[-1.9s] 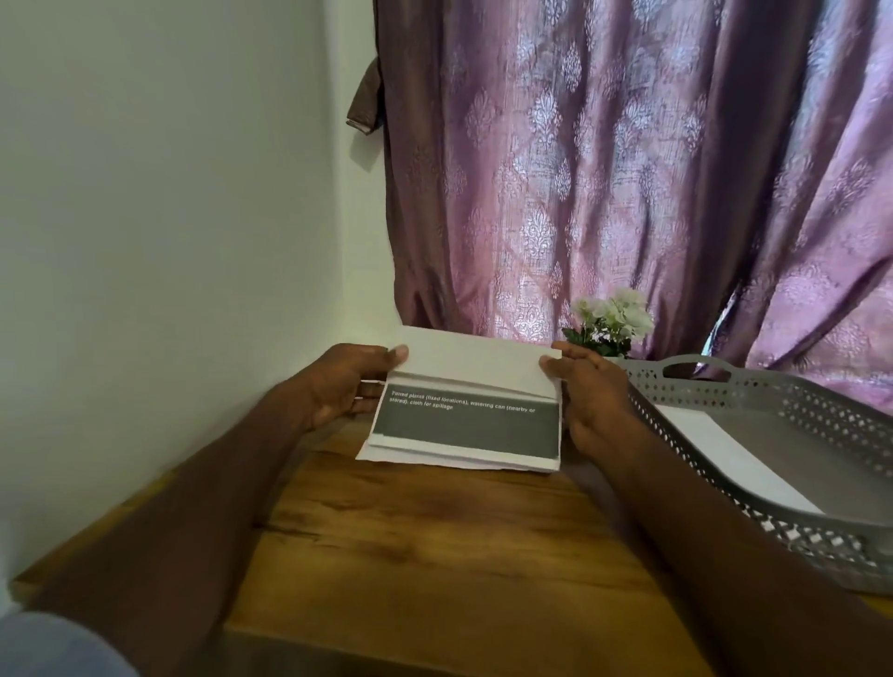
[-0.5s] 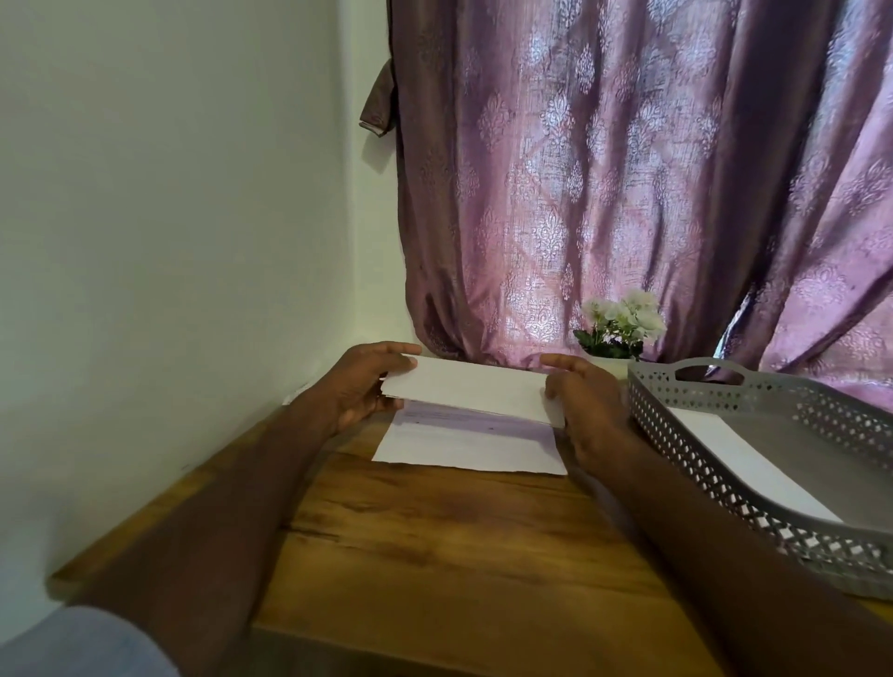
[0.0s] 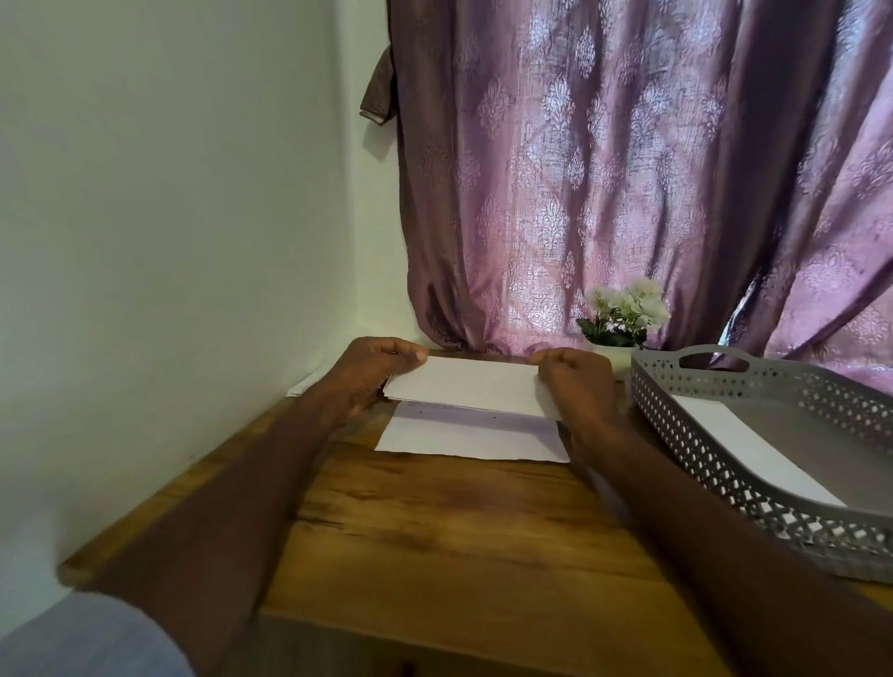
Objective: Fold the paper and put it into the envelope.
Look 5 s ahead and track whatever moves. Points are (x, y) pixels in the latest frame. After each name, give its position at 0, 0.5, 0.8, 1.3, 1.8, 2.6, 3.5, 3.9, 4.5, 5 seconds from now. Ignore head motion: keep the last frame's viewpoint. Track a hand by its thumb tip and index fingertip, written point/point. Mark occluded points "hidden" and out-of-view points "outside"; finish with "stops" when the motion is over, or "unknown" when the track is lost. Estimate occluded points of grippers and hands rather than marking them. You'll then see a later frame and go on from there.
folded white paper: (472, 387) (462, 400) (454, 460) (450, 519) (452, 520) (473, 528) (473, 398) (464, 372) (459, 419) (456, 414)
left hand: (423, 355)/(424, 357) (428, 352)/(417, 373) (419, 411)/(389, 438) (444, 500)/(444, 450) (422, 509)/(409, 460) (412, 520)/(413, 475) (426, 398)/(407, 411) (421, 367)/(412, 376) (398, 399)/(403, 397) (309, 407)/(315, 368)
right hand: (546, 366)/(528, 362) (529, 361)/(530, 381) (517, 415)/(539, 444) (460, 511)/(441, 471) (483, 523)/(476, 474) (540, 515)/(577, 512) (540, 405)/(540, 410) (481, 365)/(497, 350) (471, 393)/(486, 391) (387, 378)/(385, 383)

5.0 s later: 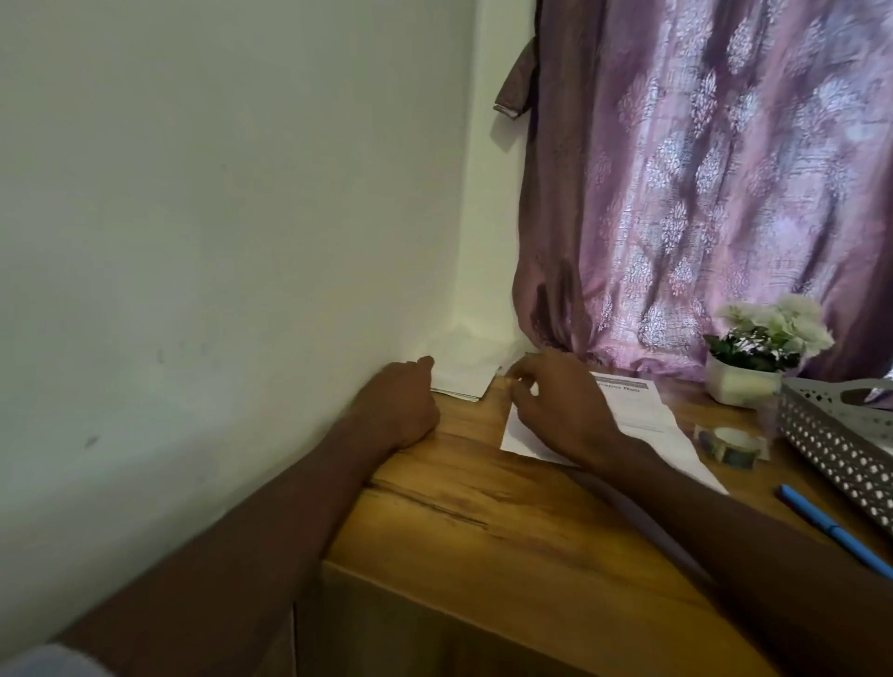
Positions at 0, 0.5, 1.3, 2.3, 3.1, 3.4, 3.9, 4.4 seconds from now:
folded white paper: (639, 423) (639, 423) (639, 423) (639, 423) (585, 433) (595, 439) (648, 362) (642, 339)
long white envelope: (463, 367) (439, 376) (593, 343) (480, 409) (490, 443) (493, 468) (495, 477) (521, 497)
left hand: (424, 396)/(428, 357) (432, 397)/(426, 360) (465, 304)/(467, 319) (499, 332)/(493, 351) (500, 347)/(503, 357) (513, 364)/(518, 376) (519, 368)/(518, 380) (578, 373)/(564, 376)
right hand: (512, 376)/(505, 381) (446, 390)/(453, 384) (684, 300)/(659, 267) (614, 396)/(617, 375) (547, 409)/(589, 405) (567, 413)/(603, 397) (649, 350)/(657, 348) (620, 349)/(634, 316)

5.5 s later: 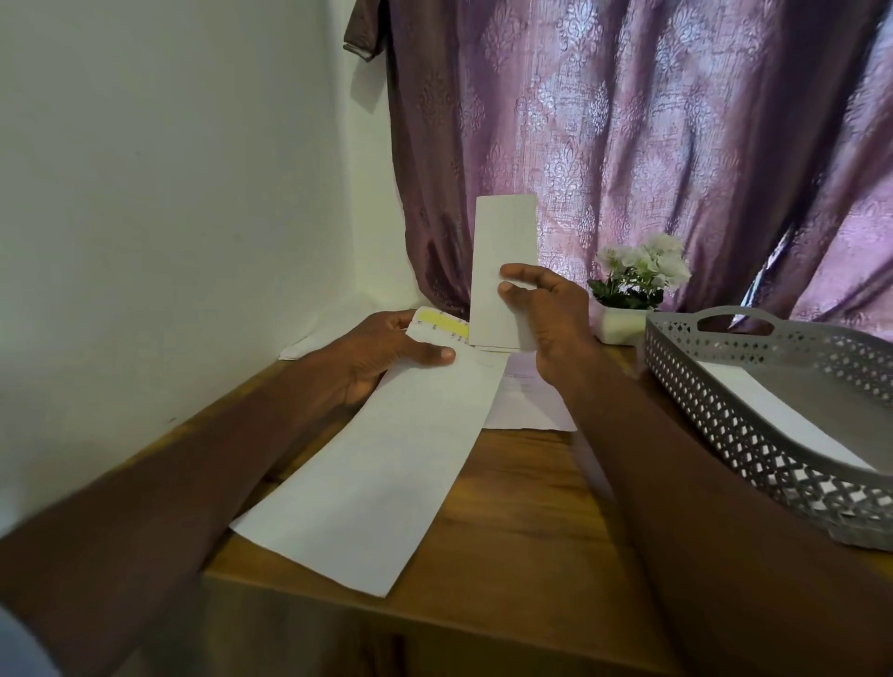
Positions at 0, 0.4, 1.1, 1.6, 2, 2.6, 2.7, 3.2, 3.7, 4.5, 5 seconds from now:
folded white paper: (504, 272) (501, 277) (482, 286) (456, 297) (473, 301) (490, 297) (490, 300) (472, 310) (481, 308) (469, 315) (466, 317)
long white envelope: (393, 454) (396, 455) (398, 464) (401, 448) (407, 443) (407, 445) (409, 445) (399, 441) (406, 434) stops
left hand: (456, 355)/(455, 332) (457, 359)/(452, 334) (465, 354)/(462, 330) (453, 333)/(449, 324) (442, 333)/(439, 333) (444, 330)/(445, 335) (441, 327)/(442, 335) (436, 323)/(433, 334) (442, 342)/(442, 349) (437, 329)/(436, 339) (441, 327)/(436, 338)
right hand: (500, 289)/(503, 269) (501, 291)/(502, 273) (482, 299)/(482, 281) (466, 300)/(454, 297) (484, 301)/(486, 285) (498, 299)/(497, 305) (501, 302)/(501, 306) (482, 312)/(484, 314) (498, 315)/(500, 312) (482, 322)/(483, 323) (475, 330)/(474, 321)

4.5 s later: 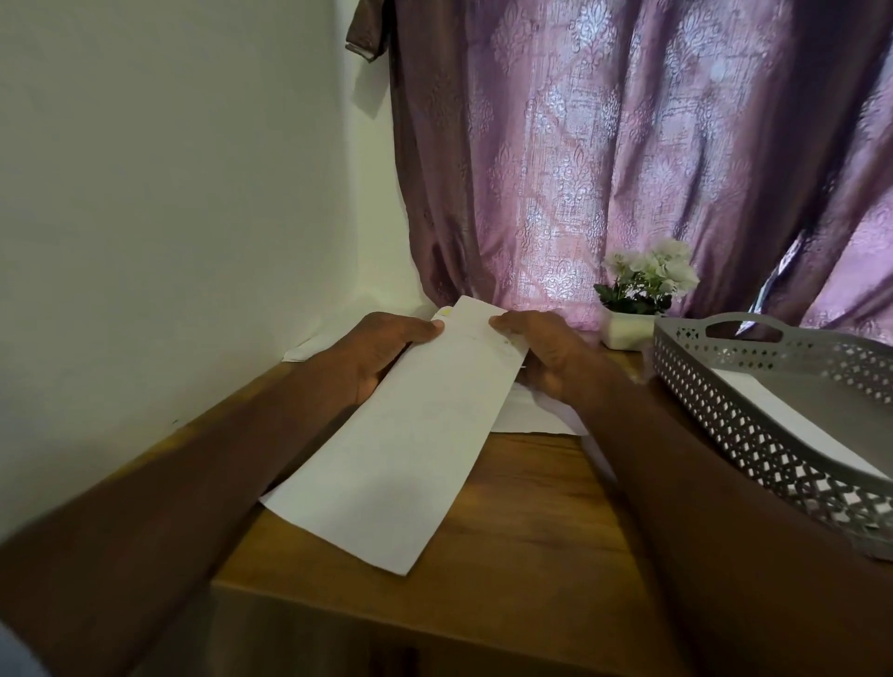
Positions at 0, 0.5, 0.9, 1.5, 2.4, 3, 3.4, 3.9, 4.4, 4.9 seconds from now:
long white envelope: (413, 433) (416, 434) (415, 435) (408, 434) (408, 440) (409, 445) (421, 428) (426, 441) (430, 445) (418, 428)
left hand: (445, 332)/(442, 342) (448, 329)/(443, 341) (447, 329)/(441, 343) (430, 328)/(427, 341) (437, 323)/(439, 336) (445, 327)/(450, 339) (420, 319)/(420, 330) (415, 330)/(430, 329) (414, 318)/(415, 320) (382, 319)/(391, 301)
right hand: (490, 326)/(490, 326) (482, 333)/(481, 324) (488, 337)/(488, 319) (491, 307)/(485, 310) (484, 284)/(488, 325) (489, 268)/(493, 317) (479, 318)/(486, 324) (499, 344)/(472, 334) (461, 342)/(462, 327) (514, 330)/(514, 326)

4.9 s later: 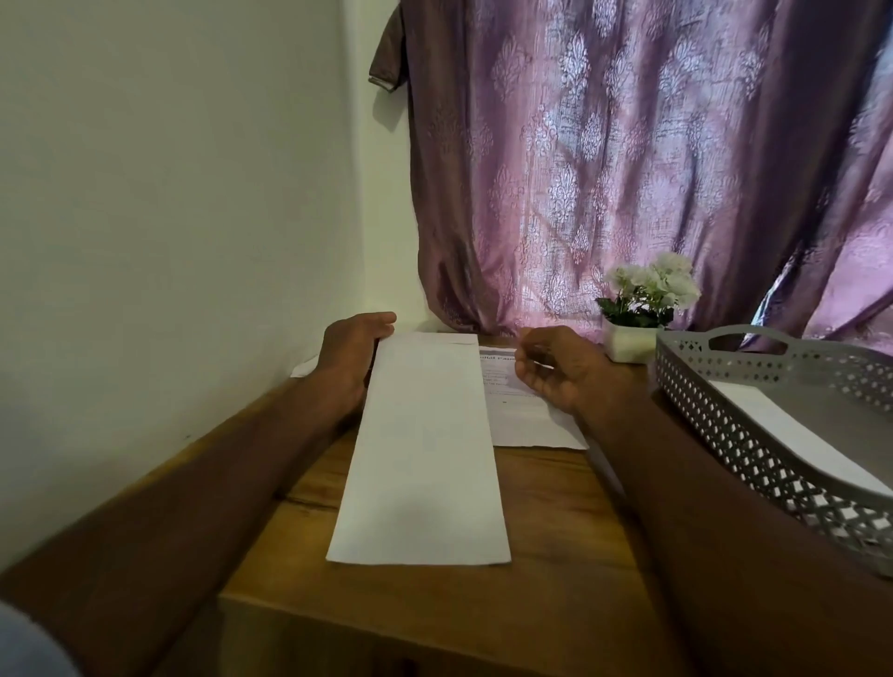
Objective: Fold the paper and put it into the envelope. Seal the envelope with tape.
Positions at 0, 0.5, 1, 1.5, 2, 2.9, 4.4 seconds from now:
long white envelope: (423, 441) (440, 447) (447, 446) (431, 416) (523, 383) (515, 536) (488, 520)
left hand: (387, 334)/(396, 317) (382, 324)/(393, 323) (422, 339)/(413, 348) (386, 323)/(376, 335) (404, 327)/(412, 314) (400, 500)/(398, 444) (454, 421)/(458, 392)
right hand: (516, 344)/(516, 340) (472, 356)/(473, 340) (485, 350)/(487, 343) (450, 381)/(440, 378) (517, 326)/(525, 322) (403, 509)/(420, 462) (597, 407)/(602, 386)

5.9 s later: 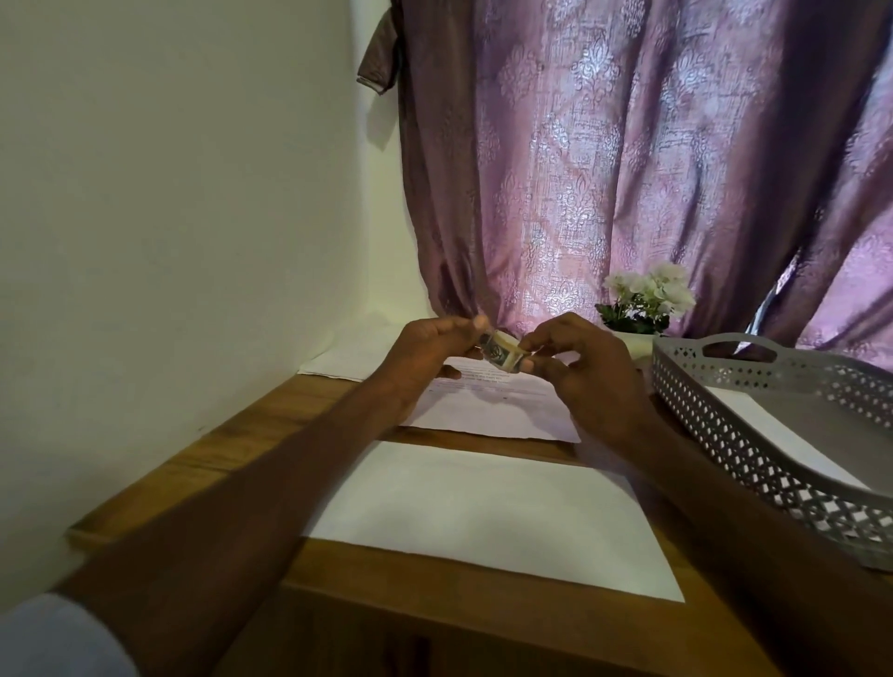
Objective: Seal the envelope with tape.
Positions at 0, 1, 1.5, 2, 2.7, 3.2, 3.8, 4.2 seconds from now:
left hand: (484, 316)/(489, 331) (494, 349)/(495, 349) (506, 344)/(506, 347) (506, 343)/(504, 343) (509, 343)/(495, 348) (501, 343)/(501, 341) (504, 350)/(504, 353) (504, 354)/(508, 352)
right hand: (530, 362)/(526, 353) (563, 362)/(577, 353) (510, 340)/(515, 341) (516, 351)/(517, 353) (516, 352)/(519, 352) (511, 353)/(516, 354) (513, 355)/(519, 360) (518, 357)/(517, 361)

